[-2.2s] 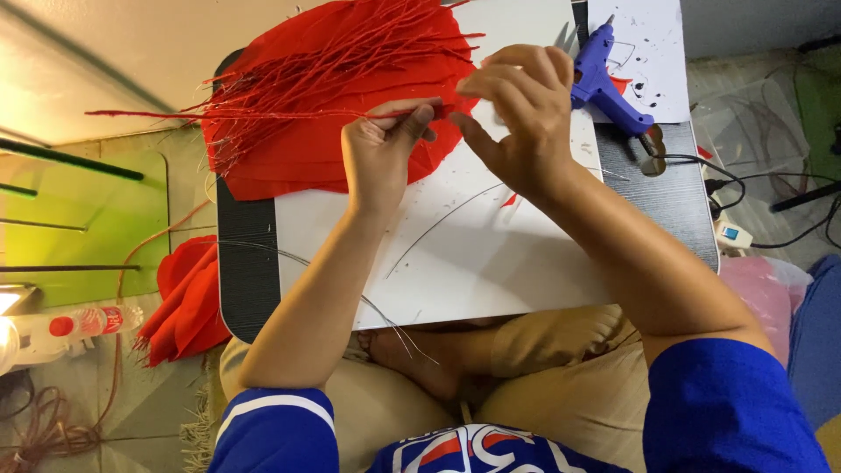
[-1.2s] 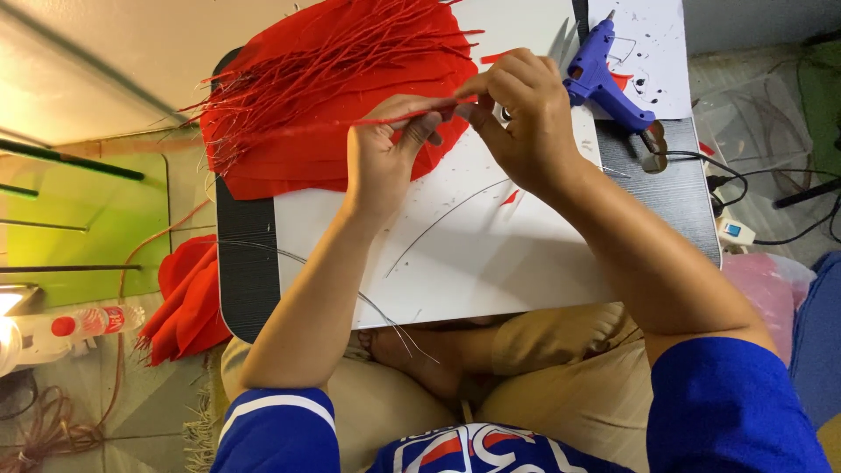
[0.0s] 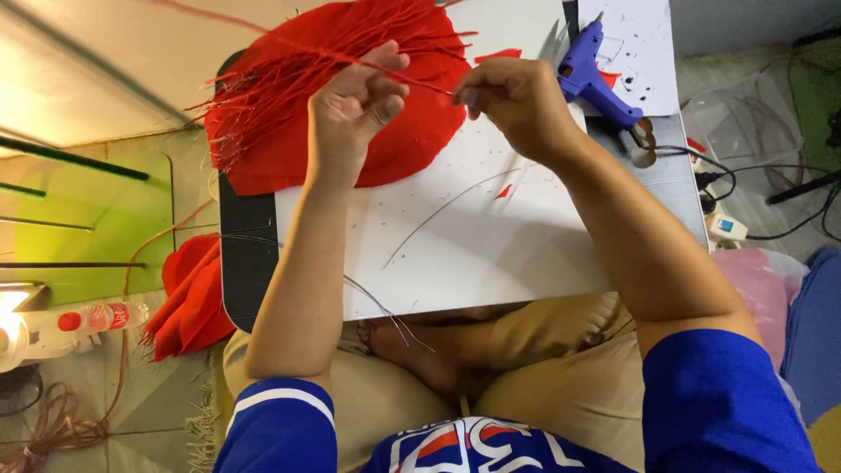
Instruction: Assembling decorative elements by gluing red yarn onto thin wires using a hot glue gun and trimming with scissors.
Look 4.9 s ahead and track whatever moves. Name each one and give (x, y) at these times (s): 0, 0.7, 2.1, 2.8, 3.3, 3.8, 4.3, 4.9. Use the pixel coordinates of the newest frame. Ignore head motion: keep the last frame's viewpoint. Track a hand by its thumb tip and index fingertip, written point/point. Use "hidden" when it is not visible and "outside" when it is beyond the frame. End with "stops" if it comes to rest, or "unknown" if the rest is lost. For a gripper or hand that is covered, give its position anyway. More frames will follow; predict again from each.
red-wrapped thin wire: (348, 60) (320, 84) (321, 82) (323, 81) (323, 83) (325, 80) stops
blue hot glue gun: (585, 74) (585, 54) (476, 91) (484, 97) (493, 96) (496, 91) (496, 91) (496, 103)
left hand: (409, 108)/(400, 73) (387, 75)/(395, 61) (363, 66)/(376, 52) (363, 71)/(374, 55) (364, 73)/(373, 56) stops
right hand: (470, 99)/(460, 102) (606, 67)/(602, 36) (488, 141)/(471, 120) (481, 135)/(494, 146) (486, 129)/(499, 140) (486, 129)/(494, 127) (490, 122)/(501, 138) (492, 137)/(495, 134)

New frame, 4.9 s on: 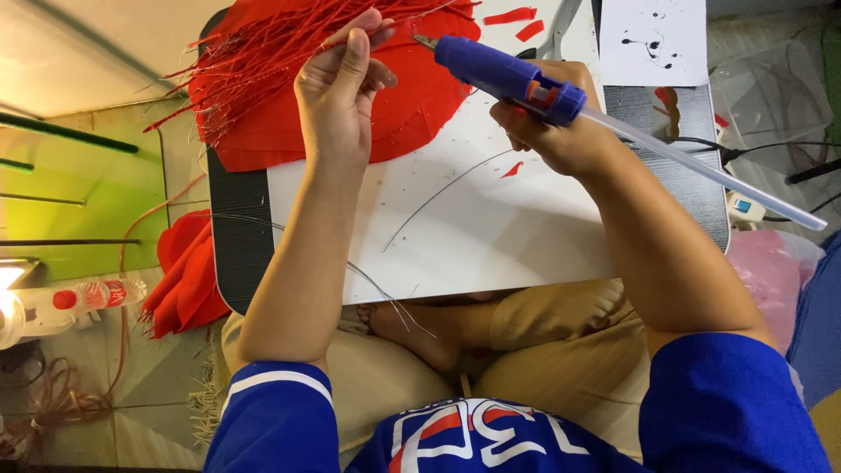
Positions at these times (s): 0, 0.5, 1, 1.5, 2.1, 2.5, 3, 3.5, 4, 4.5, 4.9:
red-wrapped thin wire: (315, 51) (317, 47) (299, 59) (279, 113) (306, 125) (315, 113) (300, 99) (289, 54) (308, 69) (283, 55) (316, 51)
blue hot glue gun: (506, 76) (548, 42) (617, 17) (635, 25) stops
left hand: (357, 43)/(370, 24) (354, 45)/(367, 24) (361, 41)/(373, 24) (402, 65)/(401, 55) (446, 94)/(448, 80) (444, 91)/(450, 82) (439, 90)/(445, 85) (433, 78)/(433, 83) (450, 89)/(448, 93) (436, 79)/(433, 87) (434, 79)/(432, 91)
right hand: (499, 116)/(503, 112) (554, 47)/(582, 37) (621, 57)/(648, 23) (469, 86)/(446, 81) (466, 89)/(468, 86) (494, 97)/(477, 87) (530, 39)/(543, 31) (453, 102)/(493, 59) (464, 96)/(495, 75) (490, 84)/(508, 51) (469, 91)/(464, 93)

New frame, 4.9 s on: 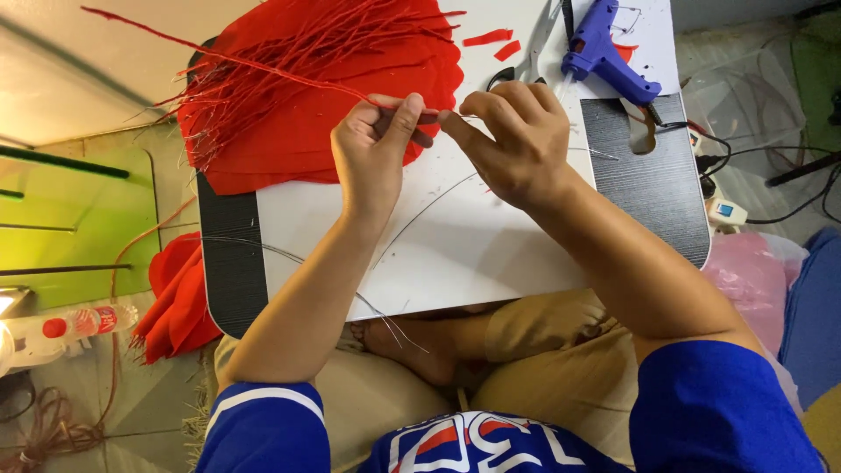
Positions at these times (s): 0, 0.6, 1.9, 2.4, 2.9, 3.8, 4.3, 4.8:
red-wrapped thin wire: (302, 80) (295, 90) (316, 74) (364, 77) (368, 86) (350, 84) (339, 63) (327, 65)
left hand: (416, 103)/(415, 114) (428, 109)/(415, 121) (395, 94)/(400, 67) (423, 106)/(427, 88) (413, 110)/(419, 82) (421, 115)/(427, 80) (329, 67)/(370, 58) (366, 83)/(380, 54)
right hand: (449, 113)/(444, 115) (442, 111)/(450, 108) (464, 132)/(461, 133) (455, 125)/(460, 126) (466, 127)/(489, 169) (453, 119)/(462, 149) (480, 78)/(492, 93) (487, 84)/(496, 124)

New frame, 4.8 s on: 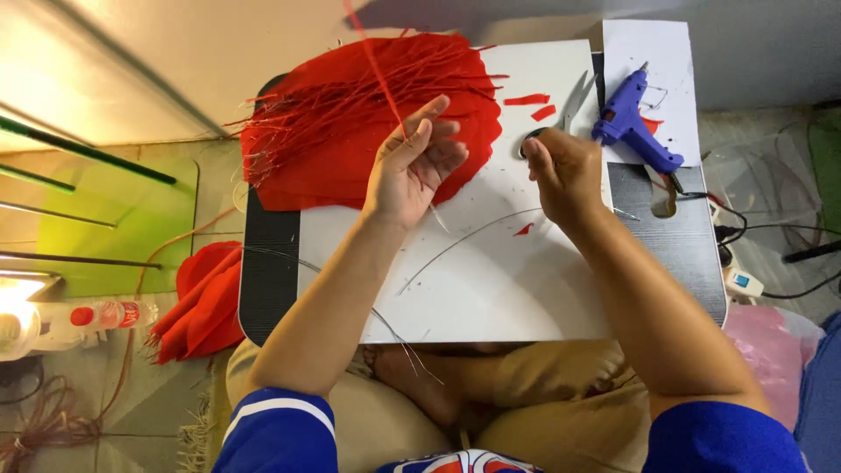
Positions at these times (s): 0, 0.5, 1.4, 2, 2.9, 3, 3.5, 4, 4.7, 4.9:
red-wrapped thin wire: (392, 105) (424, 121) (477, 130) (398, 97) (368, 143) (369, 144) (373, 148) (381, 159) (412, 152) (412, 146)
left hand: (423, 124)/(437, 101) (453, 163)/(488, 112) (478, 170)/(518, 141) (403, 108)/(458, 112) (445, 118)/(448, 98) (441, 116)/(443, 99) (447, 119)/(450, 104) (467, 139)/(473, 123) (489, 156)/(491, 144) (484, 155)/(489, 143)
right hand: (531, 137)/(533, 173) (527, 135)/(537, 140) (575, 109)/(556, 127) (708, 64)/(675, 85) (652, 65)/(658, 73) (676, 63)/(668, 72) (622, 88)/(637, 81) (542, 119)/(548, 105) (502, 156)/(508, 155) (503, 156)/(511, 156)

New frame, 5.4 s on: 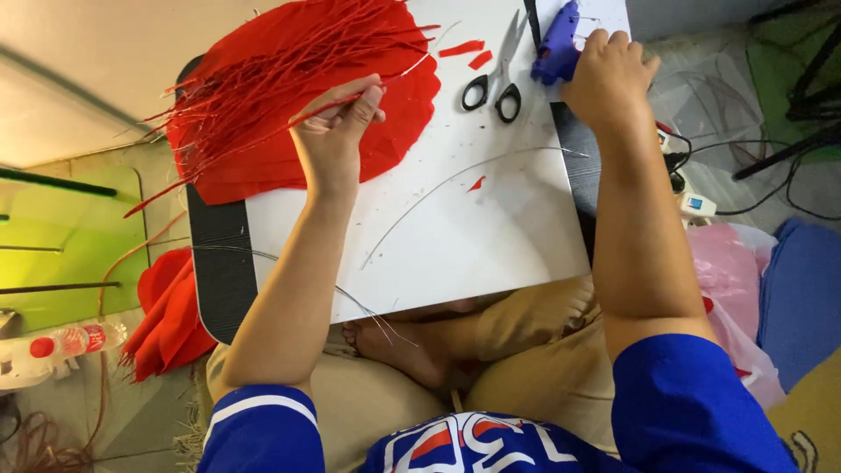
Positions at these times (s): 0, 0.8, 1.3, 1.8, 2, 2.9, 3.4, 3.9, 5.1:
red-wrapped thin wire: (300, 121) (287, 110) (289, 111) (289, 110) (289, 111) (290, 109) (289, 109) (289, 108) (264, 108)
blue hot glue gun: (560, 47) (479, 82) (469, 91) (461, 95) (472, 88) (469, 92) (468, 90) (471, 91) (555, 20)
left hand: (378, 96)/(374, 82) (344, 88)/(336, 72) (349, 90)/(341, 75) (348, 89)/(343, 73) (349, 89)/(345, 73) (350, 88)/(346, 74) (348, 88)/(344, 73) (349, 86)/(345, 74) (340, 83)/(338, 76)
right hand: (576, 79)/(599, 43) (477, 115)/(478, 117) (464, 127)/(473, 122) (458, 128)/(463, 116) (461, 125)/(466, 113) (460, 123)/(469, 116) (460, 121)/(470, 116) (461, 119)/(469, 114) (471, 57)/(470, 46)

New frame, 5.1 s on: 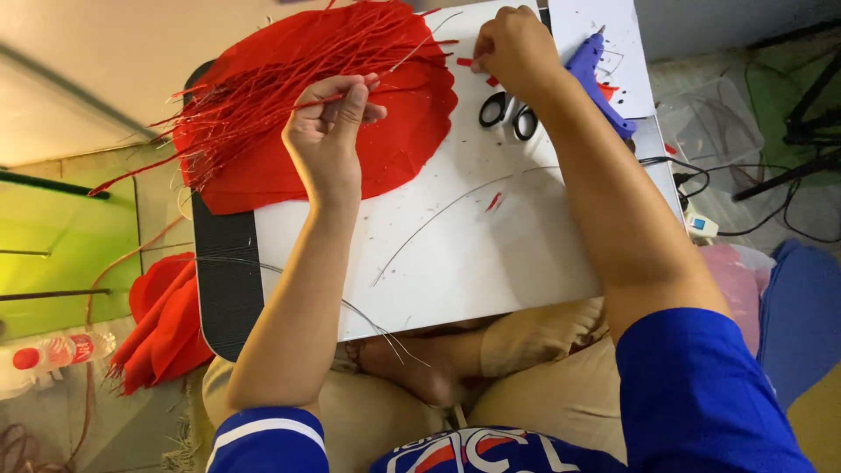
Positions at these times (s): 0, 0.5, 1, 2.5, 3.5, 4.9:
red-wrapped thin wire: (282, 112) (297, 110) (299, 106) (300, 111) (305, 100) (303, 97)
longer red fabric strip: (468, 62) (477, 75) (445, 127) (490, 95) hidden (461, 144)
left hand: (361, 90)/(358, 82) (378, 99)/(375, 90) (407, 117)/(403, 106) (397, 111)/(393, 102) (415, 117)/(411, 110) (427, 125)/(423, 118)
right hand: (483, 68)/(482, 56) (490, 78)/(487, 45) (470, 121)/(463, 114) (490, 115)/(495, 97) (498, 114)/(487, 68) (475, 142)/(476, 136)

